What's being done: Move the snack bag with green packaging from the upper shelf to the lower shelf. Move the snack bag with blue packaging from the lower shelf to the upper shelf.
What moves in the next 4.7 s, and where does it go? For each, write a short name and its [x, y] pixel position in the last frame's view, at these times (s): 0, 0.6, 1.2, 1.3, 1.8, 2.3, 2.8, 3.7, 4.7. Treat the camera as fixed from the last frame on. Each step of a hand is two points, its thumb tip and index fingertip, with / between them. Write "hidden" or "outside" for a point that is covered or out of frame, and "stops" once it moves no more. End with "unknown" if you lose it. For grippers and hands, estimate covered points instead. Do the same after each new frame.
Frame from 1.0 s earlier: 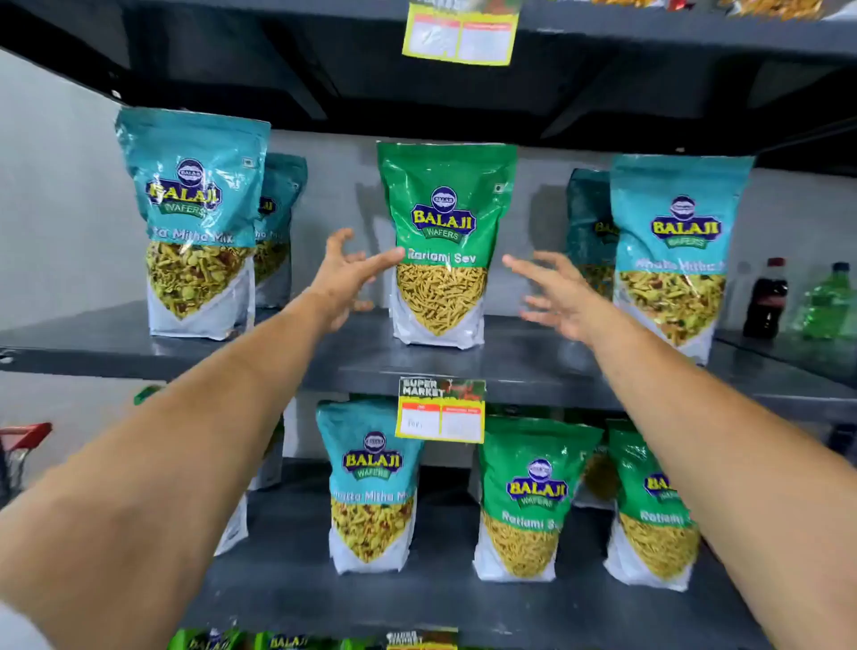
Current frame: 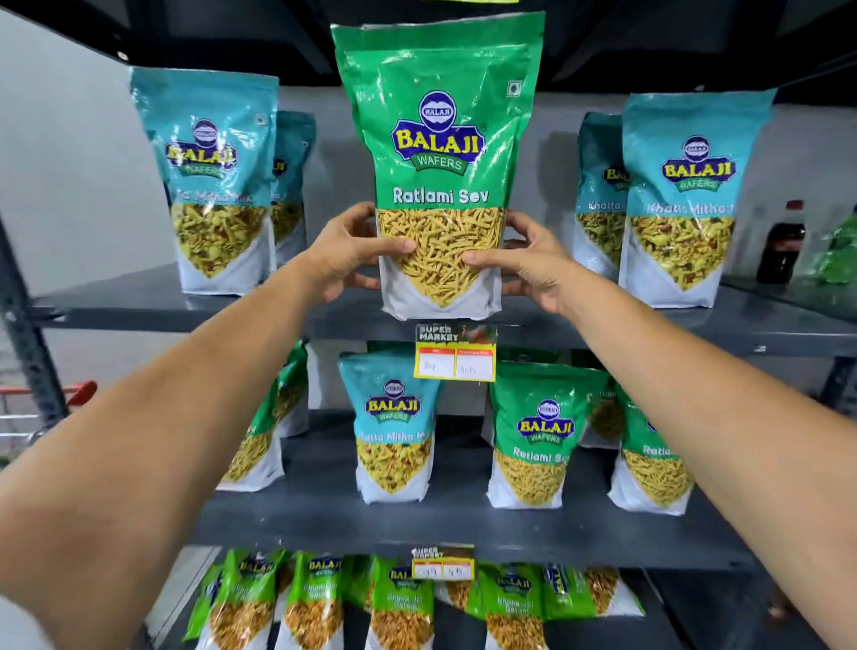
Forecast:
green Balaji Ratlami Sev snack bag: [439, 174] [309, 383] [291, 412] [290, 423] [297, 430] stops
blue Balaji Khatta Mitha snack bag: [392, 426] [392, 426] [392, 426] [392, 426] [392, 426] [401, 421] [406, 446] [430, 205] [450, 199]
left hand: [415, 251]/[403, 220] [275, 492]/[275, 416] [275, 467]/[267, 432] [277, 475]/[269, 441] [380, 499]/[361, 487] [400, 488]/[359, 452] [382, 544]/[364, 495] [412, 336]/[360, 273] [435, 258]/[405, 229]
right hand: [465, 262]/[481, 223] [349, 485]/[383, 415] [308, 471]/[339, 437] [308, 477]/[337, 447] [404, 484]/[433, 463] [413, 492]/[429, 457] [427, 537]/[442, 500] [462, 327]/[488, 287] [468, 258]/[486, 246]

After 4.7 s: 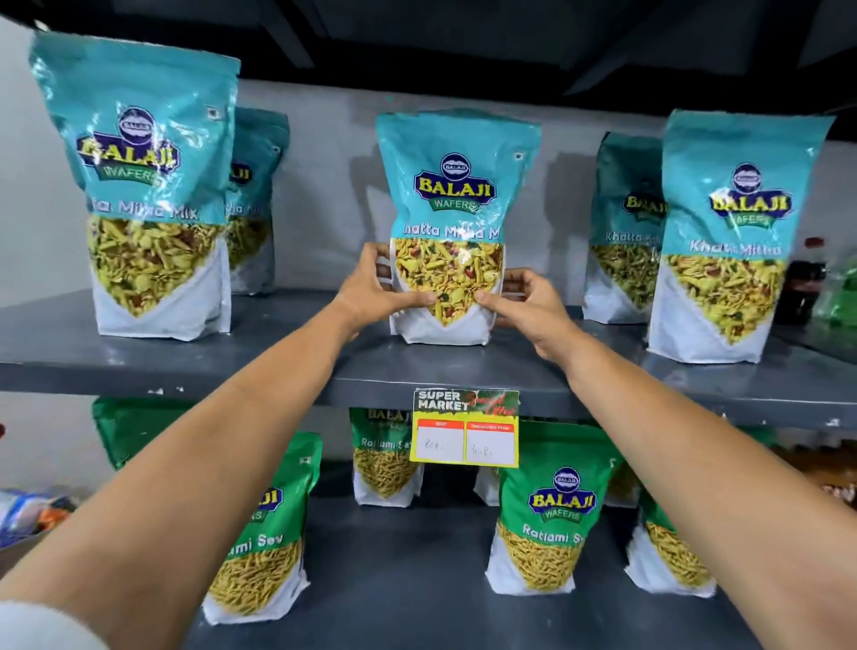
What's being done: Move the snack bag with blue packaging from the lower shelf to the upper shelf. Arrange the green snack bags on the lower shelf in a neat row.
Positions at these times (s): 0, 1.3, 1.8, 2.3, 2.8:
green Balaji Ratlami Sev snack bag: [264, 529] [264, 529] [273, 495] [389, 492] [383, 487]
blue Balaji Khatta Mitha snack bag: [453, 225] [438, 335] hidden hidden hidden
left hand: [434, 297]/[396, 259] [229, 608]/[171, 556] [274, 577]/[232, 529] [381, 571]/[347, 520] [353, 591]/[323, 516]
right hand: [473, 298]/[494, 282] [312, 633]/[357, 559] [282, 579]/[320, 526] [391, 575]/[421, 534] [394, 569]/[430, 540]

